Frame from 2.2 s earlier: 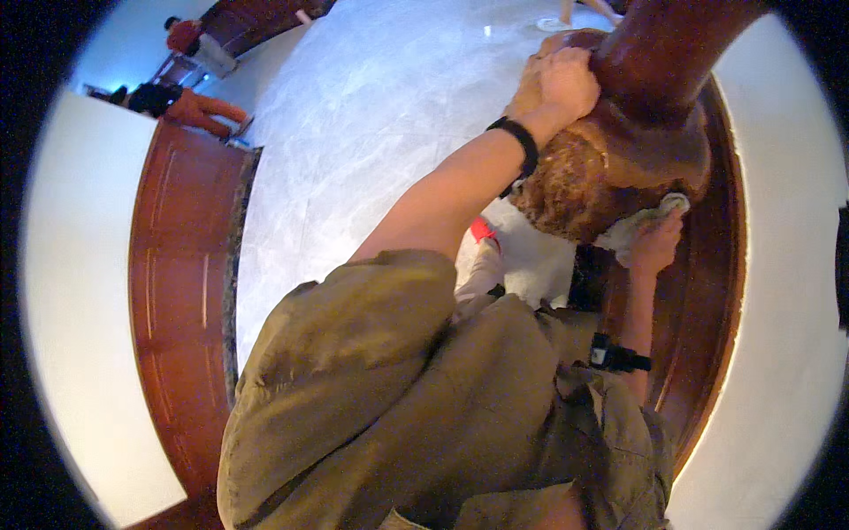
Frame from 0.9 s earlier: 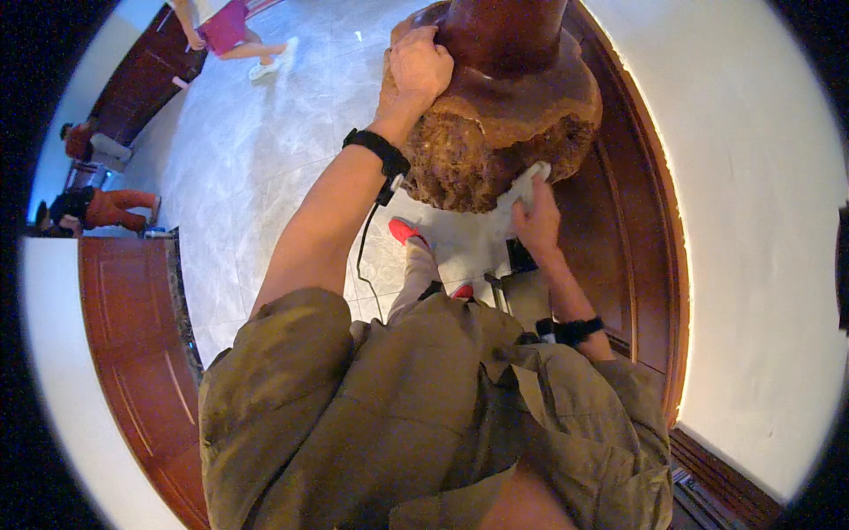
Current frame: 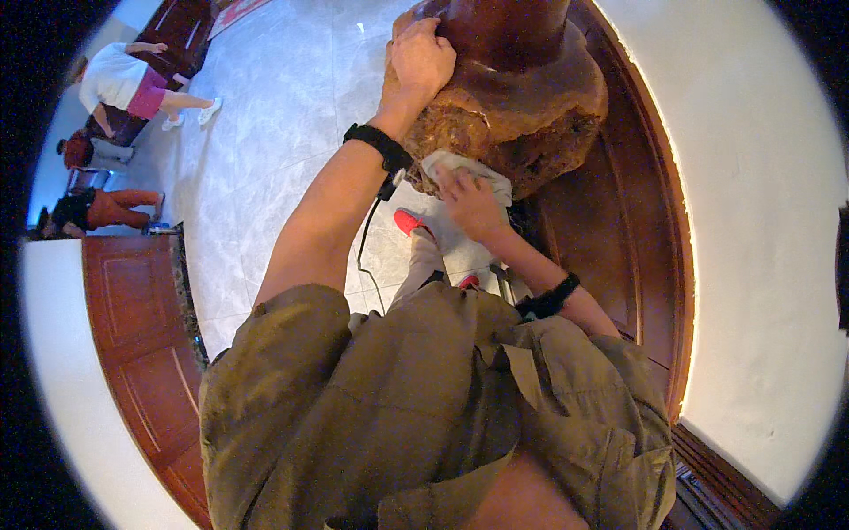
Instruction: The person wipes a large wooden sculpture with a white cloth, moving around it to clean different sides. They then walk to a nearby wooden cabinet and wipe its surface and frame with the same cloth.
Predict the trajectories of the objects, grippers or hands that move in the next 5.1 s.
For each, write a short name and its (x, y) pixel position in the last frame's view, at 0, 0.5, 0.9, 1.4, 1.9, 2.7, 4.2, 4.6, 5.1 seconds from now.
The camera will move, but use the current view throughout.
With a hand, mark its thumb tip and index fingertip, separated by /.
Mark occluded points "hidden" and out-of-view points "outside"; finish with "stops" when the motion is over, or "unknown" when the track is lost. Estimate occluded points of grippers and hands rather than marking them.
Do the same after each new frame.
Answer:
white cloth: (467, 172) (465, 184) (469, 193) (465, 176) (453, 220) (513, 200) (523, 224) (574, 187) (563, 193)
left hand: (439, 36)/(439, 22) (442, 34)/(441, 16) (439, 33)/(436, 16) (439, 32)/(434, 16) (435, 29)/(433, 14) (435, 33)/(432, 17) (439, 43)/(438, 27) (456, 48)/(454, 29) (454, 48)/(450, 27)
right hand: (452, 200)/(445, 175) (445, 199)/(435, 178) (454, 210)/(443, 192) (493, 199)/(482, 178) (473, 231)/(467, 209) (522, 175)/(509, 175) (550, 231)/(555, 214) (604, 161)/(582, 148) (580, 171)/(563, 166)

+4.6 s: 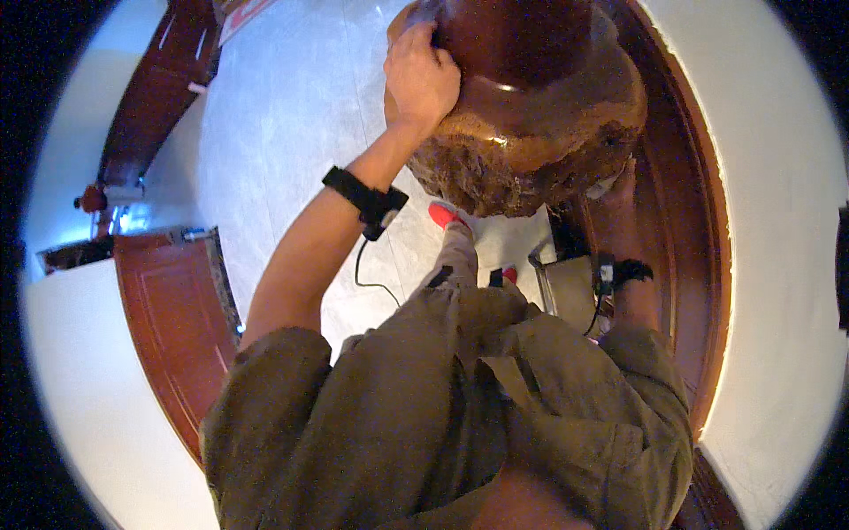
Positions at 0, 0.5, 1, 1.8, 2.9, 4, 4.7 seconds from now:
white cloth: (601, 187) (589, 192) (578, 198) hidden (745, 244) (690, 144) (425, 146)
left hand: (440, 47)/(434, 25) (437, 49)/(428, 24) (434, 47)/(425, 24) (434, 52)/(425, 26) (415, 33)/(404, 13) (460, 51)/(451, 27) (406, 116)/(442, 103)
right hand: (633, 157)/(608, 141) (606, 169)/(588, 162) (608, 172)/(596, 167) (621, 117)/(605, 117) (758, 276)/(749, 250) (699, 155)/(706, 141) (442, 159)/(439, 95)

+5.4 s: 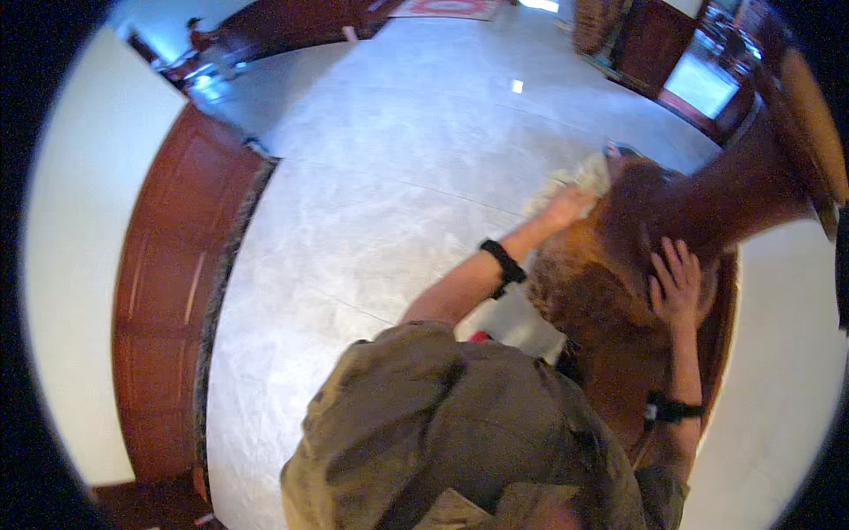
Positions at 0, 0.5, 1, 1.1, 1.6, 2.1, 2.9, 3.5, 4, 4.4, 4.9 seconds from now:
white cloth: (578, 183) (560, 192) (550, 197) (560, 182) (570, 170) (522, 243) (586, 234) (547, 238) (537, 249) (531, 282) (550, 284)
left hand: (584, 195)/(582, 196) (582, 202)/(580, 201) (553, 196)/(554, 203) (566, 179)/(567, 189) (569, 183)/(565, 182) (532, 234)/(534, 240) (586, 261)/(587, 236) (551, 258)/(551, 237) (547, 258)/(544, 234) (534, 277)/(525, 269) (546, 287)/(542, 285)

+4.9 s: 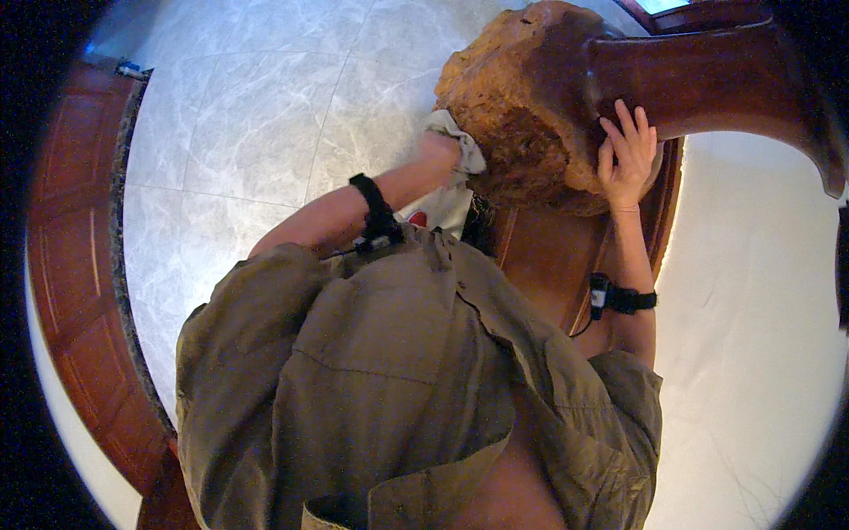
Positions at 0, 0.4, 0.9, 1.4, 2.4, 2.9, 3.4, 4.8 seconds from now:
white cloth: (459, 143) (466, 151) (443, 139) (430, 107) (444, 143) (436, 114) (453, 122) (458, 115)
left hand: (455, 146)/(449, 144) (465, 140)/(456, 145) (433, 128)/(426, 127) (426, 102)/(431, 101) (441, 148)/(448, 142) (446, 138)/(460, 126) (450, 131)/(460, 126) (461, 111)/(456, 114)
right hand: (611, 138)/(604, 119) (615, 140)/(609, 122) (614, 144)/(608, 122) (600, 137)/(596, 119) (588, 24)/(610, 37) (598, 32)/(615, 42) (597, 38)/(612, 45) (590, 34)/(612, 45)

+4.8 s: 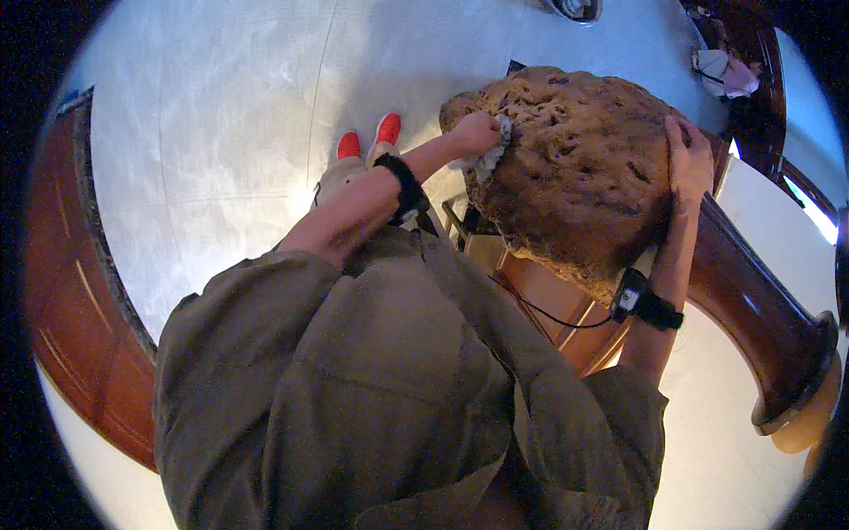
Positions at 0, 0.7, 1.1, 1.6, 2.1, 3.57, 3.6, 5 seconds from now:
white cloth: (494, 146) (521, 115) (522, 123) (515, 132) (517, 129) (535, 98) (533, 98) (537, 92)
left hand: (498, 142)/(491, 142) (518, 127)/(526, 115) (525, 132)/(529, 129) (532, 137)/(525, 128) (521, 126)/(524, 122) (547, 119)/(558, 114) (546, 119)/(556, 114) (538, 100)/(554, 89)
right hand: (670, 120)/(683, 123) (661, 113)/(679, 119) (659, 125)/(676, 124) (661, 140)/(676, 135) (667, 143)/(680, 142) (683, 138)/(693, 133) stops

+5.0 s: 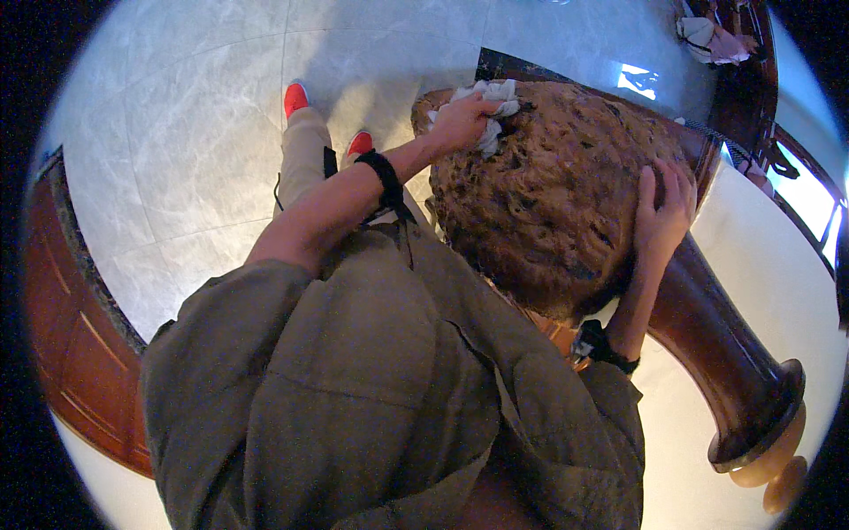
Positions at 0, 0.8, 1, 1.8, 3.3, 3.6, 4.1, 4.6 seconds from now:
white cloth: (486, 109) (512, 102) (514, 91) (484, 71) (449, 103) (445, 126) (474, 120) (467, 114)
left hand: (487, 117)/(505, 102) (523, 93)/(549, 91) (514, 105)/(541, 96) (465, 45)/(477, 51) (463, 125)/(458, 125) (456, 127)/(454, 127) (482, 94)/(484, 84) (482, 136)/(483, 131)
right hand: (647, 169)/(660, 160) (649, 179)/(660, 164) (650, 184)/(661, 168) (645, 194)/(656, 176) (646, 193)/(658, 174) (646, 192)/(656, 173) (668, 182)/(669, 165) (663, 185)/(671, 171)

